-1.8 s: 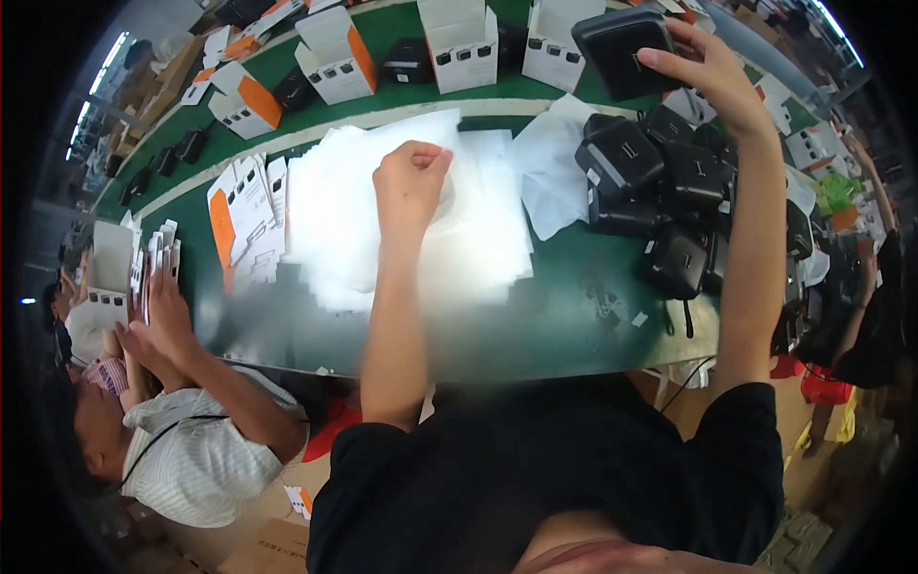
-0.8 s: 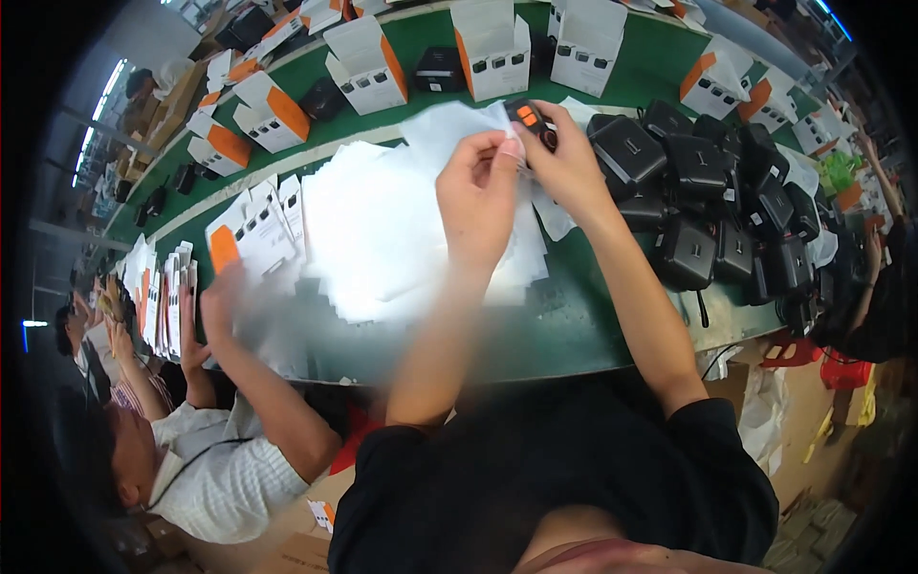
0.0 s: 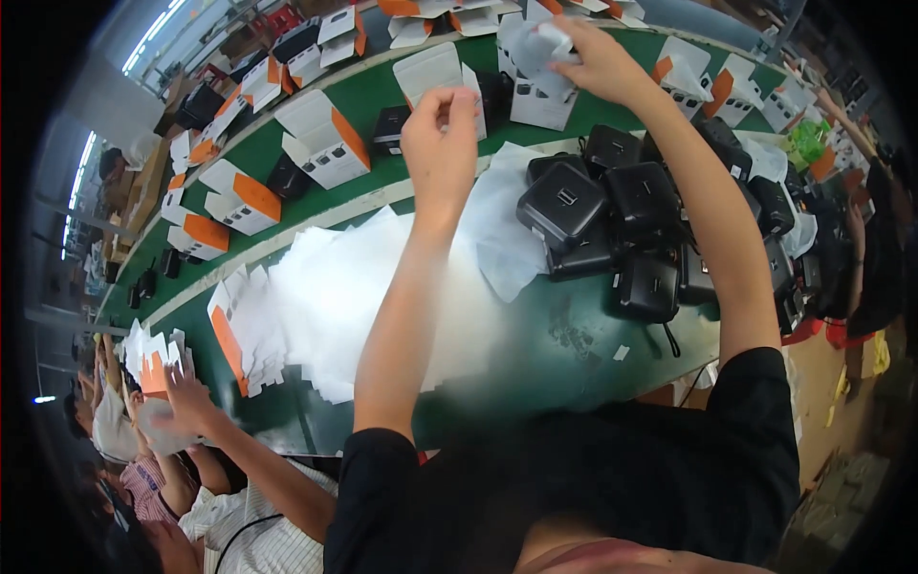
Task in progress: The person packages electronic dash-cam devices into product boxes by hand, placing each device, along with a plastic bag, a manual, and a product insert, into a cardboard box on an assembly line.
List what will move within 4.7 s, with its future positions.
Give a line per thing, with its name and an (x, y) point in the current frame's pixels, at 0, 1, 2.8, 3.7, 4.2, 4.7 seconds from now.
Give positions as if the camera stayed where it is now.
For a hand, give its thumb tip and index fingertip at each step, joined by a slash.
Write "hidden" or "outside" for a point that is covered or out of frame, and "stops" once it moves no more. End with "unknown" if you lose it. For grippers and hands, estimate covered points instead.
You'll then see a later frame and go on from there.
white and orange product box: (542, 92) (572, 83) (652, 80) stops
white and orange product box: (445, 86) (455, 84) (473, 106) stops
white and orange product box: (324, 143) (324, 143) (324, 143) (380, 144) (334, 145) (345, 178)
white and orange product box: hidden hidden (726, 61) (657, 62) (441, 133) (363, 159)
black device with orange buttons: (495, 93) (495, 93) (491, 221) (492, 242) stops
black device with orange buttons: (392, 129) (392, 129) (392, 129) (392, 129) (392, 129) (494, 93)
left hand: (465, 92)/(474, 94) (474, 128)/(496, 113) (513, 236)/(478, 201) (377, 165)/(344, 137) (336, 159)/(307, 138) (358, 116)/(355, 99)
right hand: (550, 52)/(545, 20) (595, 105)/(575, 80) (780, 78)/(796, 57) (721, 88)/(721, 64) (474, 143)/(462, 130) (501, 117)/(480, 79)

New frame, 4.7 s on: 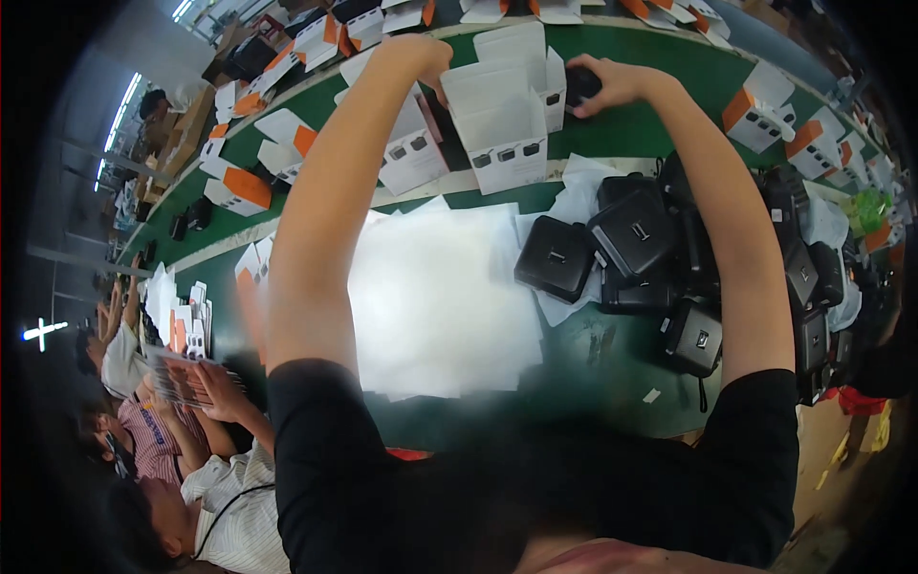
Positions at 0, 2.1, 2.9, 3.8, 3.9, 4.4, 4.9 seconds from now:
white and orange product box: (536, 79) (536, 79) (646, 106) (739, 169) stops
white and orange product box: (409, 146) (576, 87) (568, 96) stops
black device with orange buttons: (581, 86) hidden hidden hidden hidden hidden (553, 239)
white plastic bag: hidden hidden hidden hidden hidden (437, 269) (462, 269)
left hand: (433, 83)/(432, 64) (593, 94)/(568, 71) (541, 203)/(531, 180) (430, 273)/(422, 266) (440, 264)/(432, 257) (457, 262)/(437, 251) (471, 261)/(456, 257)
right hand: (586, 114)/(570, 69) (709, 93)/(705, 80) (615, 81)/(611, 65) (485, 6)/outside (486, 16)/(496, 4) (487, 64)/(477, 42) (632, 99)/(636, 53)

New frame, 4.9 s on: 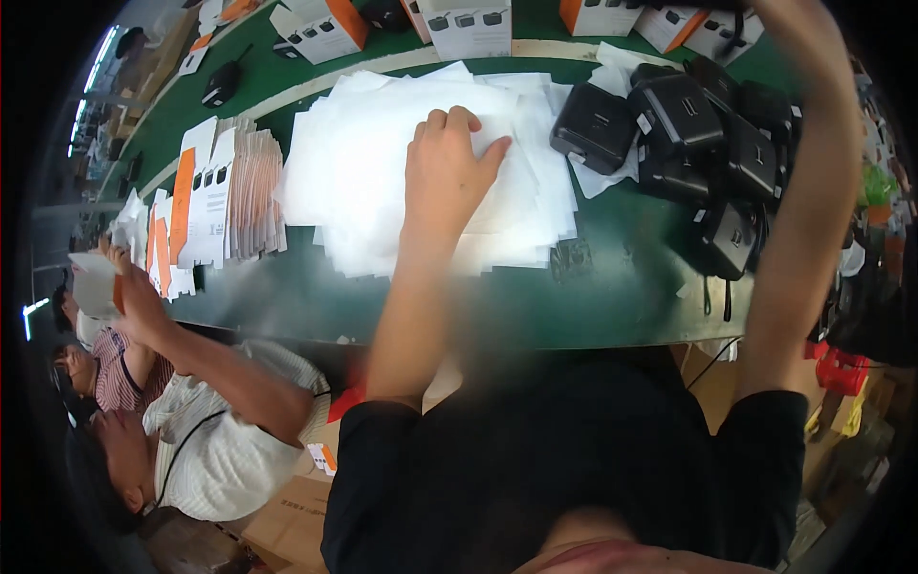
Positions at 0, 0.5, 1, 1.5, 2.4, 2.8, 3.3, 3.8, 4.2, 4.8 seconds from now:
white and orange product box: (470, 26) (470, 26) (470, 26) (470, 26) (583, 22) (580, 16) outside outside (671, 2) (718, 12)
black device with orange buttons: (696, 4) (613, 122) (543, 112) (504, 83) outside (578, 9) hidden hidden hidden hidden
white plastic bag: (480, 143) (494, 144) (491, 119) (485, 95) outside (583, 15) hidden hidden hidden hidden
black device with orange buttons: (384, 11) (384, 11) (384, 11) (384, 11) (384, 11) (384, 11) outside (732, 102) (795, 145) (611, 99)
white plastic bag: hidden hidden hidden hidden hidden hidden hidden (469, 171) (461, 102) (548, 111)
left hand: (492, 134)/(474, 131) (473, 112)/(465, 111) (468, 99)/(469, 91) (471, 94)/(478, 89) outside outside (522, 6)/outside (551, 78)/(521, 13) (475, 121)/(467, 118) (525, 93)/(523, 86)
right hand: outside (660, 113)/(618, 105) (554, 104)/(544, 100) (546, 114)/(550, 55) outside (599, 30)/outside outside (657, 44)/(638, 19) (732, 96)/(682, 68) (558, 84)/(565, 72)

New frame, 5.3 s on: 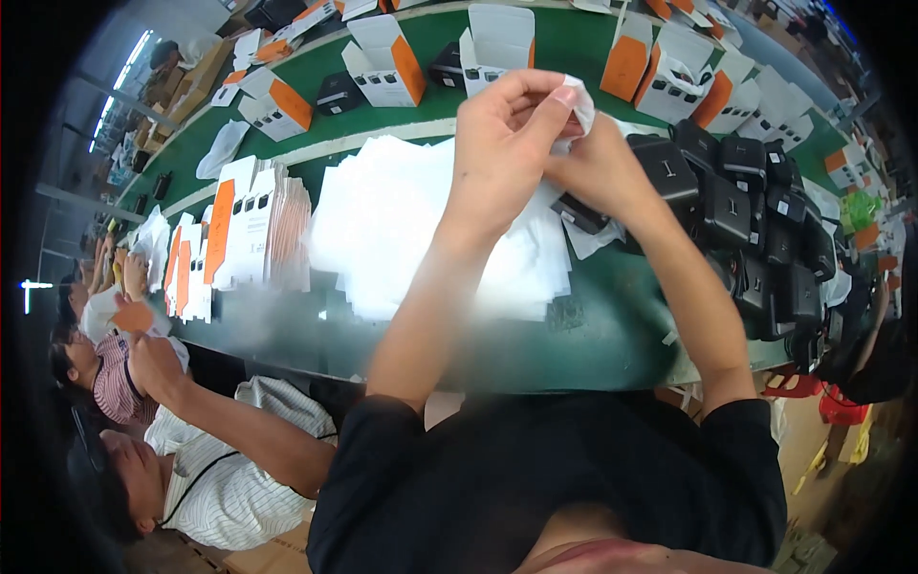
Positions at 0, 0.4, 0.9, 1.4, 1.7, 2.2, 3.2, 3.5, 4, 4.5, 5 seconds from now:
white plastic bag: (571, 109) (510, 32) (510, 52) hidden hidden hidden hidden hidden hidden hidden hidden
white and orange product box: (498, 55) (522, 78) (520, 70) (628, 76) stops
black device with orange buttons: (449, 66) (464, 58) (474, 54) (463, 46) (541, 85) (579, 85) (465, 145) (438, 160) (451, 150) (469, 164) (500, 148)
white plastic bag: hidden hidden hidden hidden (466, 199) (458, 180) (459, 171) (444, 185) (444, 144) (462, 170) (514, 126)
left hand: (547, 86)/(555, 84) (478, 50)/(469, 49) (489, 61)/(472, 44) (490, 60)/(441, 40) (435, 95)/(418, 78) (467, 179)/(455, 176) (447, 163)/(449, 160) (417, 168)/(433, 169) (434, 169)/(435, 195) (448, 180)/(434, 171) (496, 170)/(475, 139)
right hand: (526, 152)/(537, 85) (505, 45)/(507, 14) (535, 68)/(531, 45) (582, 36)/(582, 19) (567, 64)/(578, 31) (616, 42)/(588, 53) (511, 123)/(499, 96) (467, 170)/(477, 155) (468, 186)/(469, 135) (489, 139)/(497, 135) (521, 101)/(522, 100)

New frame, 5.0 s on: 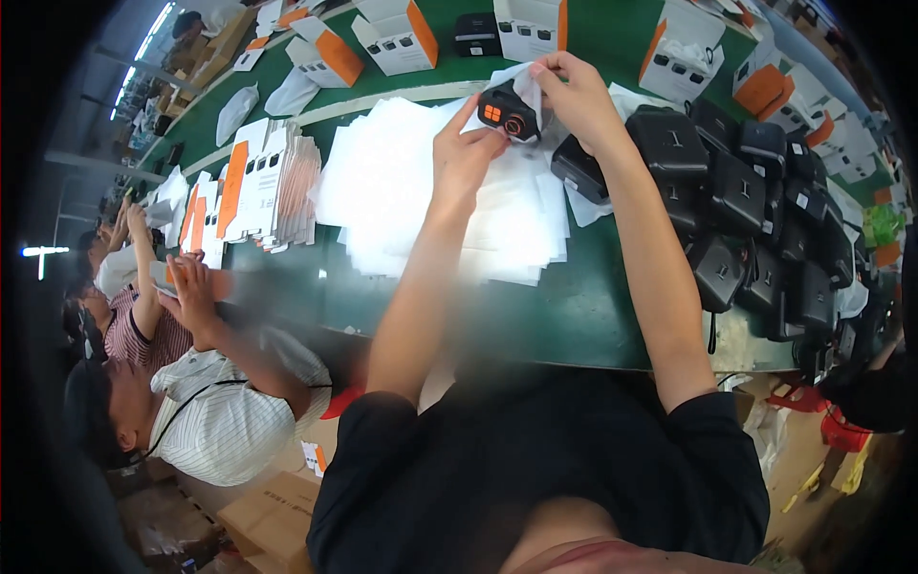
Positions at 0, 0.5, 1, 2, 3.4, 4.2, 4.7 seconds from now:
black device with orange buttons: (509, 112) (492, 52) hidden hidden outside hidden hidden
white plastic bag: (519, 89) (500, 58) hidden hidden outside hidden hidden
white and orange product box: (531, 26) (531, 26) (531, 26) (531, 26) (643, 34) (761, 67) (761, 67)
black device with orange buttons: (478, 36) (478, 36) (478, 36) (478, 36) (478, 36) (637, 13) (623, 43)
white plastic bag: hidden hidden hidden (550, 61) (373, 55) stops
left hand: (502, 132)/(484, 101) (462, 109)/(465, 105) (425, 41)/(442, 41) outside/(508, 2) (614, 3)/(599, 5) (621, 26)/outside (511, 121)/(483, 103)
right hand: (529, 65)/(531, 65) (513, 49)/(511, 52) (481, 47)/(497, 27) (777, 60)/(750, 17) outside outside (628, 1)/outside

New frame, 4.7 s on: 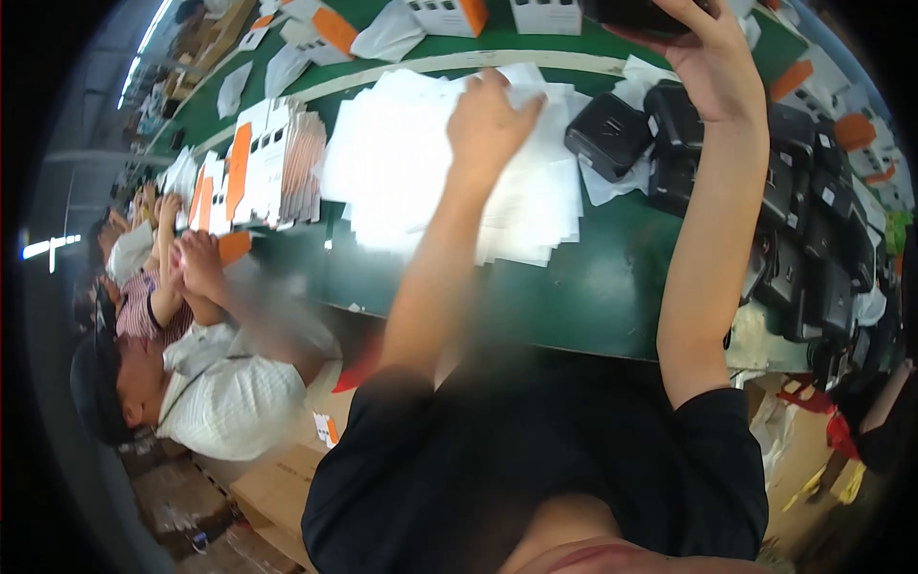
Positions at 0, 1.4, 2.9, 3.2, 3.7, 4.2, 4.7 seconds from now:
black device with orange buttons: (643, 14) (564, 31) (543, 44) (552, 23) (514, 36) (484, 95) (488, 141)
white plastic bag: (502, 122) (484, 70) (497, 31) (495, 21) (515, 62) (485, 104) (491, 173)
left hand: (524, 95)/(494, 76) (453, 24)/(466, 26) (478, 55)/(477, 86) (473, 57)/(471, 90) (484, 35)/(493, 57) (455, 68)/(471, 102) (445, 124)/(470, 155)
right hand: outside (556, 21)/(576, 19) (518, 67)/(559, 30) (527, 19)/(578, 11) outside (494, 61)/(516, 97) (498, 101)/(514, 121)

